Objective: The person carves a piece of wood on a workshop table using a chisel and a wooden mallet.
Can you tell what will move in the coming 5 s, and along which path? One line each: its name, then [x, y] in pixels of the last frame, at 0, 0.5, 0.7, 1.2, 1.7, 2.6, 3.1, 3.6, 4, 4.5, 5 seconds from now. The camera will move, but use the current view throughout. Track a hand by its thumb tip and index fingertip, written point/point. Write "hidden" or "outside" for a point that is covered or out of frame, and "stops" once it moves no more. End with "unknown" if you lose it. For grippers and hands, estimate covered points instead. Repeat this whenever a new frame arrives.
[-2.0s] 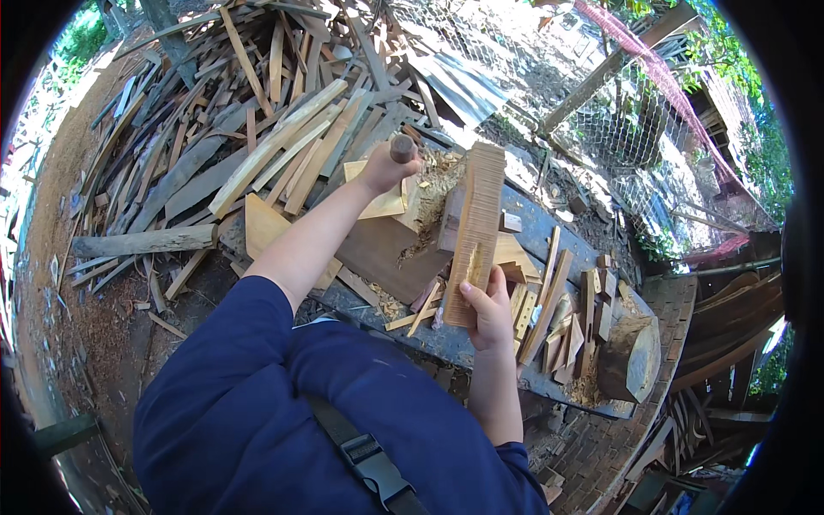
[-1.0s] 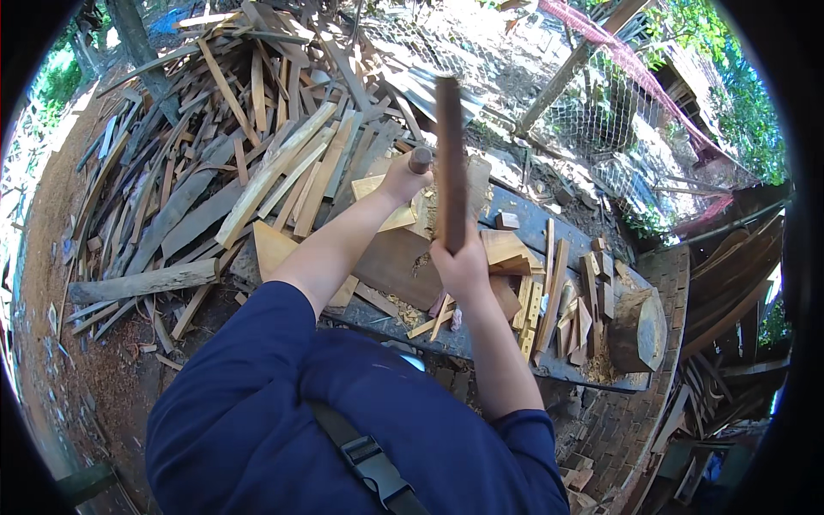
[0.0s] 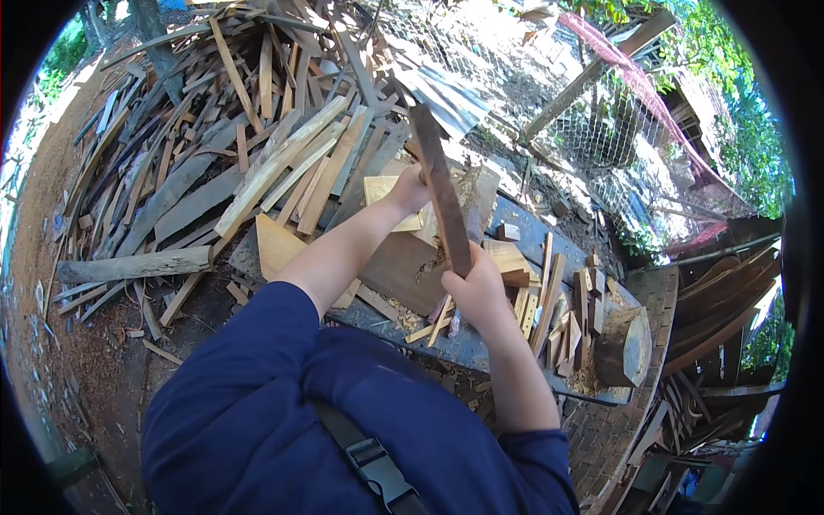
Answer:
wooden-handled chisel: [420, 184] [427, 181] [430, 180] [427, 181] [424, 178] [425, 173] [419, 166] [422, 171] [424, 170] [395, 176] [370, 194]
brown wooden plank mallet: [442, 193] [439, 203] [554, 206] [568, 154] [476, 178] [638, 229] [502, 153] [473, 180] [571, 175] [560, 228] [515, 312]
left hand: [443, 188]/[441, 182] [447, 192]/[447, 184] [444, 190]/[442, 180] [440, 191]/[439, 181] [437, 186]/[438, 176] [439, 181]/[438, 173] [436, 172]/[433, 166] [441, 174]/[437, 166] [436, 182]/[435, 174] [409, 180]/[403, 173] [361, 195]/[355, 184]
right hand: [453, 267]/[451, 250] [442, 274]/[445, 255] [455, 257]/[465, 237] [477, 247]/[487, 230] [458, 267]/[461, 249] [508, 249]/[512, 216] [458, 258]/[463, 238] [455, 255]/[453, 246] [477, 244]/[487, 221] [507, 279]/[513, 258] [486, 339]/[486, 334]

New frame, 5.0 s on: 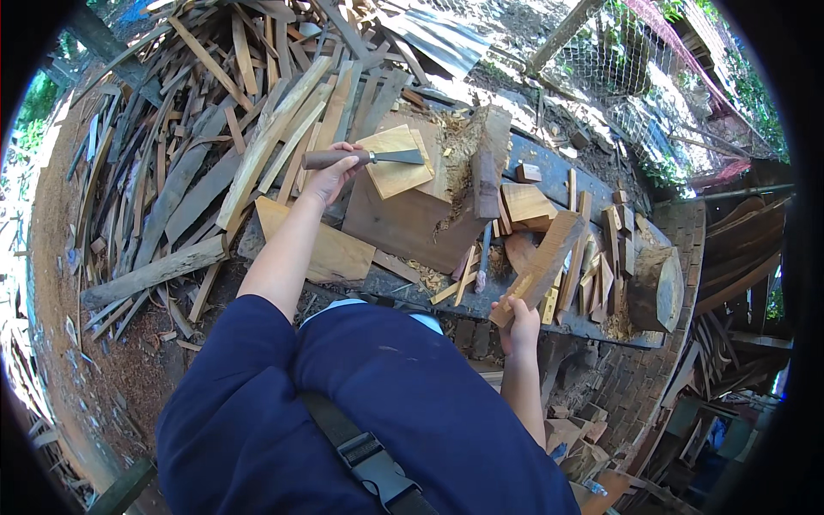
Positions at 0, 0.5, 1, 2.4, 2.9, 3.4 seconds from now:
wooden-handled chisel: [366, 157] [384, 131] [395, 122] [406, 124] [412, 131] [429, 122]
brown wooden plank mallet: [541, 267] [530, 272] [540, 274] [509, 243] [517, 249] [660, 159]
left hand: [355, 160]/[347, 150] [398, 133]/[392, 127] [407, 124]/[402, 119] [417, 126]/[413, 120] [423, 137]/[421, 130] [442, 134]/[434, 126]
right hand: [512, 299]/[512, 292] [500, 310]/[501, 305] [513, 306]/[512, 303] [484, 290]/[486, 280] [492, 293]/[494, 285] [549, 196]/[556, 171]

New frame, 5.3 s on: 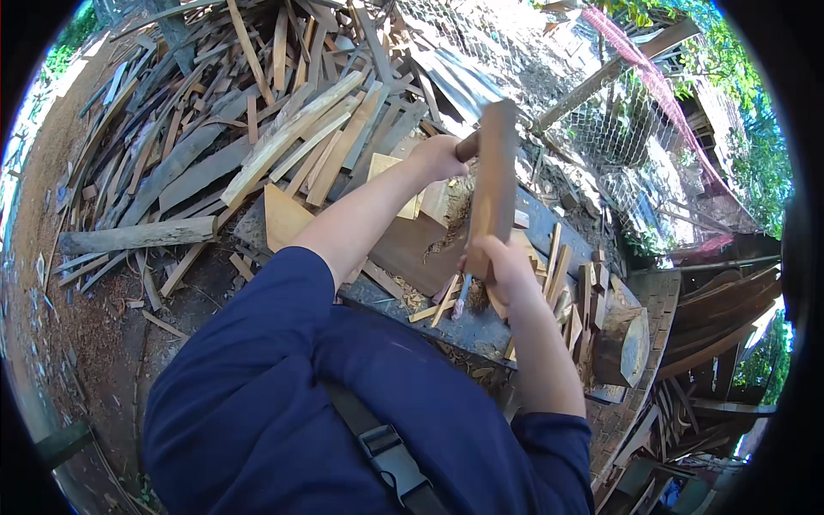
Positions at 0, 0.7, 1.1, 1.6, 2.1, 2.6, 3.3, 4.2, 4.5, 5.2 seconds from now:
wooden-handled chisel: [455, 157] [435, 151] [407, 150] [407, 148] [406, 143] [420, 150] [403, 137] [425, 137] [421, 128] [434, 128]
brown wooden plank mallet: [493, 193] [663, 244] [525, 261] [506, 253] [512, 271] [432, 276] [439, 289] [442, 285] [447, 289] [452, 297]
left hand: [462, 172]/[458, 160] [445, 165]/[439, 153] [418, 155]/[414, 149] [420, 153]/[416, 148] [419, 145]/[414, 142] [432, 154]/[428, 148] [418, 137]/[410, 132] [441, 137]/[432, 131] [434, 130]/[426, 124] [445, 136]/[439, 130]
right hand: [502, 227]/[502, 210] [573, 250]/[596, 210] [481, 301]/[480, 287] [482, 305]/[483, 285] [487, 319]/[491, 301] [435, 318]/[435, 315] [439, 330]/[444, 323] [441, 325]/[445, 318] [443, 328]/[447, 322] [447, 334]/[451, 329]

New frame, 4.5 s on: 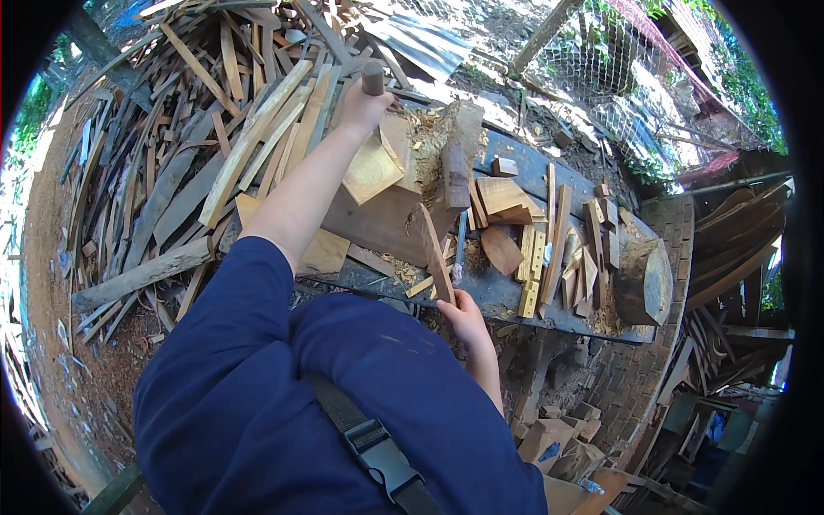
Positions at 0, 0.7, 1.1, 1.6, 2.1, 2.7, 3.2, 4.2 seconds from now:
wooden-handled chisel: [375, 98] [386, 95] [390, 97] [390, 98] [390, 99] [399, 100] [388, 99] [382, 101]
brown wooden plank mallet: [438, 259] [444, 267] [455, 264] [474, 249] [465, 114] [437, 78] [411, 98] [374, 102]
left hand: [388, 97]/[380, 93] [400, 100]/[393, 95] [408, 98]/[398, 92] [409, 102]/[401, 99] [408, 105]/[401, 100] [410, 106]/[406, 100] [404, 102]/[399, 96] [402, 106]/[398, 98]
right hand: [439, 302]/[445, 293] [444, 307]/[450, 300] [450, 298]/[452, 290] [465, 295]/[473, 277] [473, 161]/[447, 149] [430, 150]/[431, 127] [422, 142]/[407, 138] [400, 133]/[390, 125]

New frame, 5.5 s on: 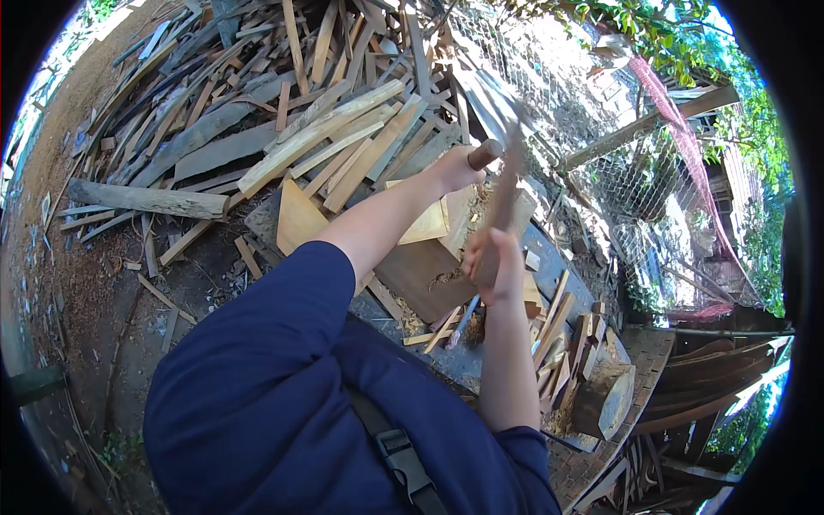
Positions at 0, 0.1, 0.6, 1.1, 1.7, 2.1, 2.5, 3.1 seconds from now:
wooden-handled chisel: [472, 165] [463, 159] [473, 166] [464, 162] [467, 153] [458, 157] [433, 150] [420, 173]
brown wooden plank mallet: [501, 206] [526, 199] [657, 270] [503, 213] [489, 191] [553, 222] [472, 303] [471, 319]
left hand: [480, 175]/[478, 166] [477, 175]/[476, 165] [480, 179]/[480, 170] [477, 178]/[477, 168] [475, 171]/[475, 161] [467, 169]/[465, 159] [445, 158]/[440, 152] [425, 181]/[424, 167]
right hand: [520, 235]/[504, 219] [522, 238]/[504, 226] [573, 307]/[571, 216] [504, 243]/[486, 235] [510, 260]/[500, 230] [522, 289]/[508, 247] [440, 349]/[445, 336] [462, 362]/[462, 343]

